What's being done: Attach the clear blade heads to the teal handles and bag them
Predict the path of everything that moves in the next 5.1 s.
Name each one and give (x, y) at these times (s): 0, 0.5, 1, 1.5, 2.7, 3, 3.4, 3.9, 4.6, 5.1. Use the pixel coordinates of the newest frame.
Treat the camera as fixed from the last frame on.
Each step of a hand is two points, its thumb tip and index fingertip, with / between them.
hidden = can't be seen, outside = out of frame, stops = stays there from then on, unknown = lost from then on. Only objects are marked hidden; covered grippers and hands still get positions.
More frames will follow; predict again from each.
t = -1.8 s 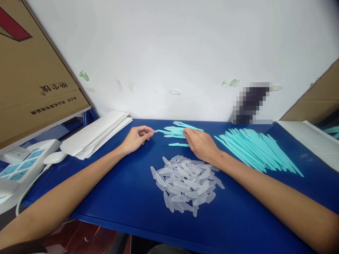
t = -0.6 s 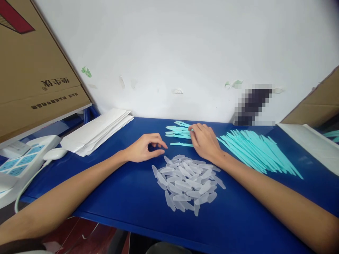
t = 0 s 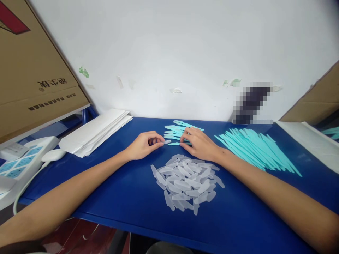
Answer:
bunch of capped teal handles: (180, 131) (180, 131) (180, 131) (180, 131) (172, 136) (174, 136) (183, 118) (198, 109) (175, 131) (164, 137)
white padded bag: (96, 131) (96, 131) (96, 131) (96, 131) (76, 84) (111, 114) (128, 119) (123, 115) (126, 119) (131, 121)
left hand: (164, 144)/(165, 144) (162, 140)/(164, 142) (168, 143)/(169, 142) (157, 135)/(159, 129) (87, 89)/(91, 88) (101, 104)/(117, 104) (121, 109)/(135, 112) (124, 108)/(134, 112) (124, 111)/(132, 112) (125, 117)/(138, 113)
right hand: (181, 143)/(182, 144) (182, 140)/(181, 141) (183, 142)/(177, 141) (184, 139)/(181, 126) (177, 139)/(175, 136) (186, 138)/(175, 131) (185, 125)/(184, 120) (186, 109)/(191, 117) (172, 134)/(176, 137) (173, 135)/(169, 135)

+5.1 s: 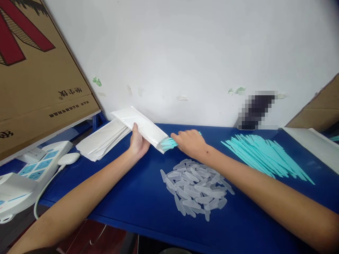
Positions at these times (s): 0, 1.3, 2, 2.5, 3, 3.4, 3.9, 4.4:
bunch of capped teal handles: (173, 143) (204, 124) hidden hidden hidden hidden hidden hidden
white padded bag: (142, 126) (183, 130) (275, 145) outside outside stops
bunch of bare teal handles: hidden hidden hidden hidden hidden hidden (262, 145) (200, 141)
left hand: (135, 122)/(147, 119) (170, 138)/(168, 125) (168, 138)/(169, 130) (170, 141)/(171, 140) (170, 143)/(171, 144) (172, 144)/(173, 145) (171, 144)/(172, 145) (166, 136)/(168, 133)
right hand: (181, 141)/(177, 140) (176, 110)/(174, 108) unknown

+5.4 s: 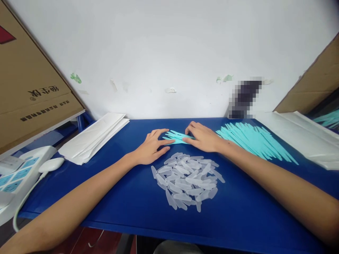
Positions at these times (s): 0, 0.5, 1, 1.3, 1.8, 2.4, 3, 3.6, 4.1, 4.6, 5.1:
teal handle: hidden hidden hidden hidden hidden hidden hidden hidden (219, 139) (185, 132) (184, 132)
left hand: (169, 148)/(177, 142) (167, 146)/(174, 143) (165, 144)/(175, 143) (170, 148)/(175, 138) (171, 152)/(177, 140) (171, 150)/(177, 136) (174, 148)/(176, 134) (174, 148)/(177, 135) (174, 149)/(178, 137) (176, 150)/(178, 132) (174, 148)/(178, 138)
right hand: (183, 139)/(187, 137) (185, 137)/(185, 136) (186, 138)/(187, 135) (185, 138)/(186, 136) (185, 138)/(186, 138) (185, 136)/(187, 139) (186, 134)/(183, 136) (225, 143)/(232, 145) (224, 143)/(229, 145) (185, 133)/(189, 134) (186, 132)/(186, 133)

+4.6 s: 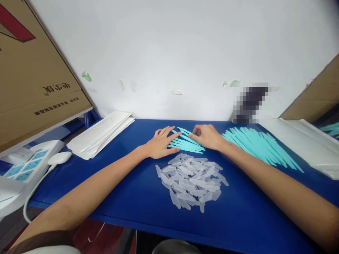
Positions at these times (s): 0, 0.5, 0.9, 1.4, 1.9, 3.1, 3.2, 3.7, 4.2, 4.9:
teal handle: hidden hidden hidden hidden hidden hidden hidden (229, 146) (232, 147) (208, 137)
left hand: (180, 151)/(182, 133) (178, 149)/(182, 139) (176, 149)/(182, 148) (178, 150)/(183, 147) (179, 150)/(184, 138) (180, 146)/(182, 131) (179, 145)/(181, 131) stops

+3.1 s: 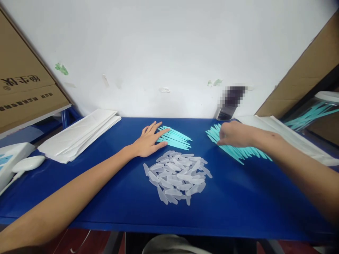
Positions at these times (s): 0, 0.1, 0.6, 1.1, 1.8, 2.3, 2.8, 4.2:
teal handle: hidden hidden (214, 142) (216, 143) (195, 134) (178, 129) hidden hidden
left hand: (168, 143)/(170, 129) (168, 143)/(170, 129) (166, 142)/(169, 130) (166, 142)/(168, 131) (166, 142)/(168, 131) (154, 127)/(158, 128) (145, 128)/(147, 129) (167, 152)/(167, 152)

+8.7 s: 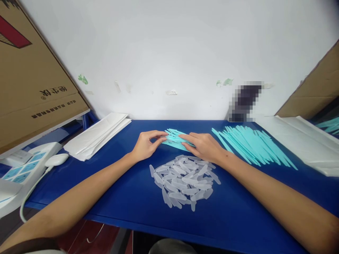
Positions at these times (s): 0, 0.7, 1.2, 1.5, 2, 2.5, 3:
pair of teal handles: (179, 138) (180, 138) (154, 127) stops
clear blade head: (166, 136) hidden hidden hidden (141, 132) stops
left hand: (166, 139)/(168, 136) (171, 141)/(175, 138) (144, 128)/(147, 128) (147, 129)/(148, 126) (178, 157)/(170, 163) (179, 164)/(189, 157) (172, 154)/(177, 155)
right hand: (183, 144)/(179, 136) (183, 144)/(180, 139) (190, 136)/(187, 134) (191, 136)/(189, 137) (198, 130)/(192, 127) (198, 127)/(193, 127) (196, 128)/(193, 124)

